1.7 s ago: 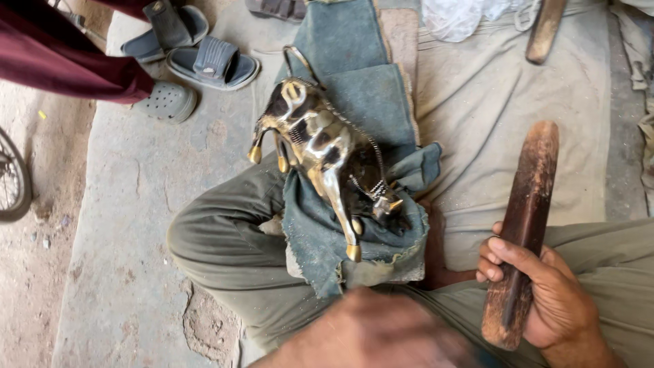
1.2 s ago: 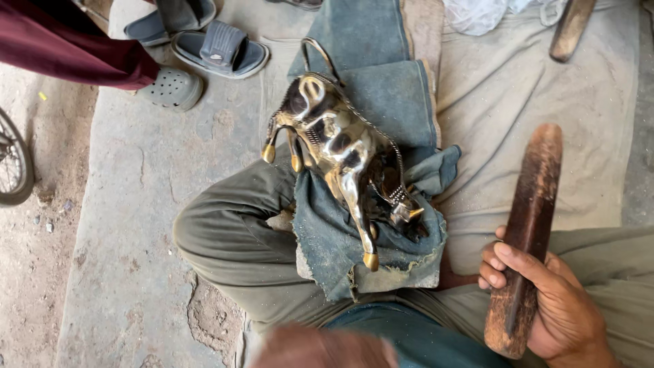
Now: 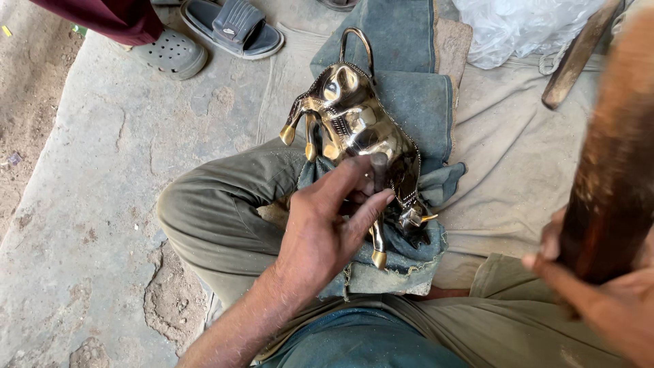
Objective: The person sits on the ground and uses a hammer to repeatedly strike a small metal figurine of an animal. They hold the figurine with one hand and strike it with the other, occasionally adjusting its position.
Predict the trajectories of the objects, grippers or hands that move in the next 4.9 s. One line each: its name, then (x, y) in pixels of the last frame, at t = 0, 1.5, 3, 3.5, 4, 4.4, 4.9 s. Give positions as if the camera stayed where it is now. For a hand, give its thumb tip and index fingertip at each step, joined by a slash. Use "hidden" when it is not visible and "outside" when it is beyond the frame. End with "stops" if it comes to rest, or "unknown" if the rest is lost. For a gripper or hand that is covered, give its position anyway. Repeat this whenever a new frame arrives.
flat wooden mallet stick: (611, 164) (518, 129) outside (600, 164) (633, 113) outside (653, 53)
small steel punch: (379, 174) (388, 182) (382, 185) (390, 200) (394, 192) (383, 183) (379, 183)
left hand: (391, 200)/(380, 161) (392, 209)/(380, 175) (387, 217)/(374, 170) (390, 221)/(387, 184) (392, 222)/(390, 178) (391, 212)/(379, 171) (392, 214)/(373, 178)
right hand: (544, 270)/(545, 246) (606, 195)/(566, 151) (628, 167)/(649, 182) outside outside outside (601, 94)/(616, 86)

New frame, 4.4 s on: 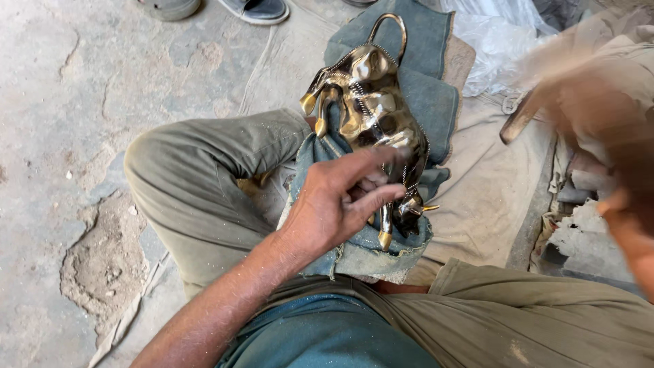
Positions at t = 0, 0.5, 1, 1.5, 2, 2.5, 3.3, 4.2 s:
flat wooden mallet stick: (603, 123) (598, 112) (593, 101) (587, 89) (525, 131) (542, 158) (508, 163) hidden
small steel punch: (399, 168) (391, 168) (394, 165) (400, 166) (395, 172) (410, 177) (397, 180) (407, 178)
left hand: (401, 196)/(396, 155) (398, 199)/(386, 162) (398, 198)/(387, 159) (402, 200)/(394, 160) (399, 199)/(387, 160) (406, 206)/(402, 165) (400, 207)/(393, 166) (406, 212)/(399, 169)
right hand: (593, 210)/(608, 211) (565, 134)/(578, 129) (576, 164)/(589, 159) (584, 168)/(596, 160) (569, 152)/(579, 141) (579, 177)/(589, 166) (544, 167)/(551, 155) (571, 155)/(580, 136)

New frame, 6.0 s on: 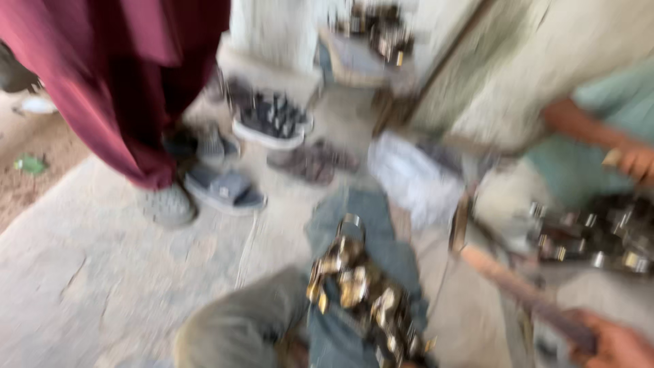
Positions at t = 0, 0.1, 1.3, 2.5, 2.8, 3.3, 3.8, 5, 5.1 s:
flat wooden mallet stick: (531, 296) (550, 316) outside outside outside outside outside outside outside
small steel punch: hidden hidden (354, 367) (434, 327) (434, 332) (437, 328) stops
right hand: (558, 333)/(555, 304) (567, 347)/(563, 320) outside outside outside outside outside outside outside

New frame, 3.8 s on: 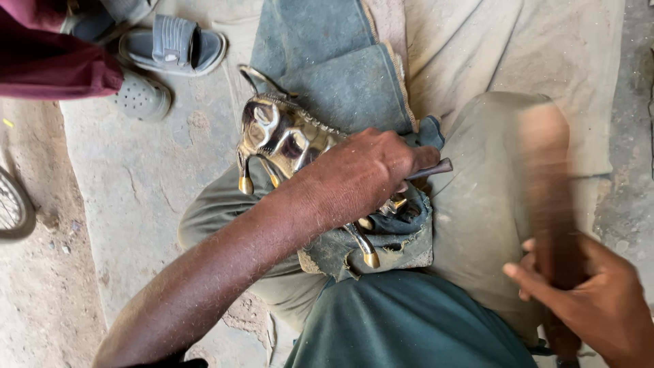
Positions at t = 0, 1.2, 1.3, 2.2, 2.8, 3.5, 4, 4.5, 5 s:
shiny brass bull figurine: (305, 146) (305, 146) (305, 146) (305, 146) (308, 156) (354, 162) (354, 171) stops
flat wooden mallet stick: (552, 227) (586, 216) (527, 236) (533, 221) (527, 178) (500, 196) (629, 139) outside (492, 2)
small steel punch: (429, 170) (427, 169) (425, 174) (418, 167) (218, 72) (276, 114) (297, 141) (314, 143) (320, 154)
left hand: (409, 169)/(437, 163) (408, 162)/(442, 157) (408, 161)/(442, 157) (400, 153)/(436, 152) (244, 105)/(232, 83) (281, 120)/(281, 120) (311, 170)/(312, 149) (329, 170)/(307, 129) (331, 183)/(313, 146)
right hand: (516, 274)/(530, 253) (511, 282)/(526, 256) (510, 281)/(525, 257) (503, 273)/(520, 247) (476, 234)/(485, 193) (452, 244)/(464, 201) (563, 229)/(578, 173) (564, 102)/(566, 65) (539, 108)/(504, 50)

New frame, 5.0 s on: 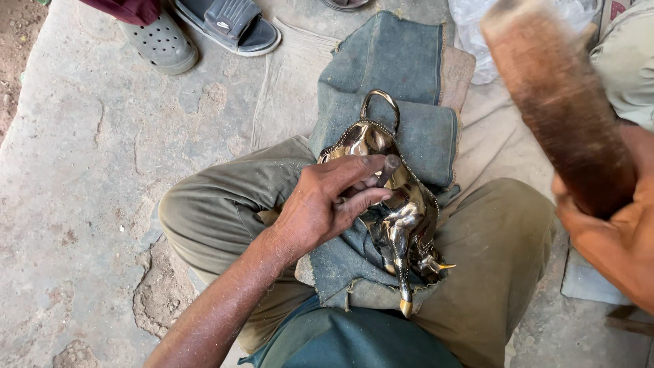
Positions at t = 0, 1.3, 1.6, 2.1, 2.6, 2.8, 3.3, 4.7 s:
flat wooden mallet stick: (564, 118) (583, 139) (509, 183) (501, 191) (516, 181) (508, 193) (534, 182) (531, 185)
small steel punch: (386, 173) (383, 180) (390, 191) (388, 186) (386, 182) (386, 184) (387, 189) (396, 194)
left hand: (386, 202)/(382, 163) (387, 204)/(385, 168) (386, 209)/(386, 181) (387, 208)/(385, 181) (388, 209)/(386, 178) (387, 209)/(389, 182) (388, 213)/(391, 186) (393, 214)/(397, 188)
right hand: (569, 203)/(561, 153) (574, 218)/(566, 172) (572, 217)/(568, 174) (565, 211)/(572, 181) (570, 222)/(577, 199) (567, 207)/(577, 190) (561, 221)/(572, 194) (576, 230)/(582, 194)

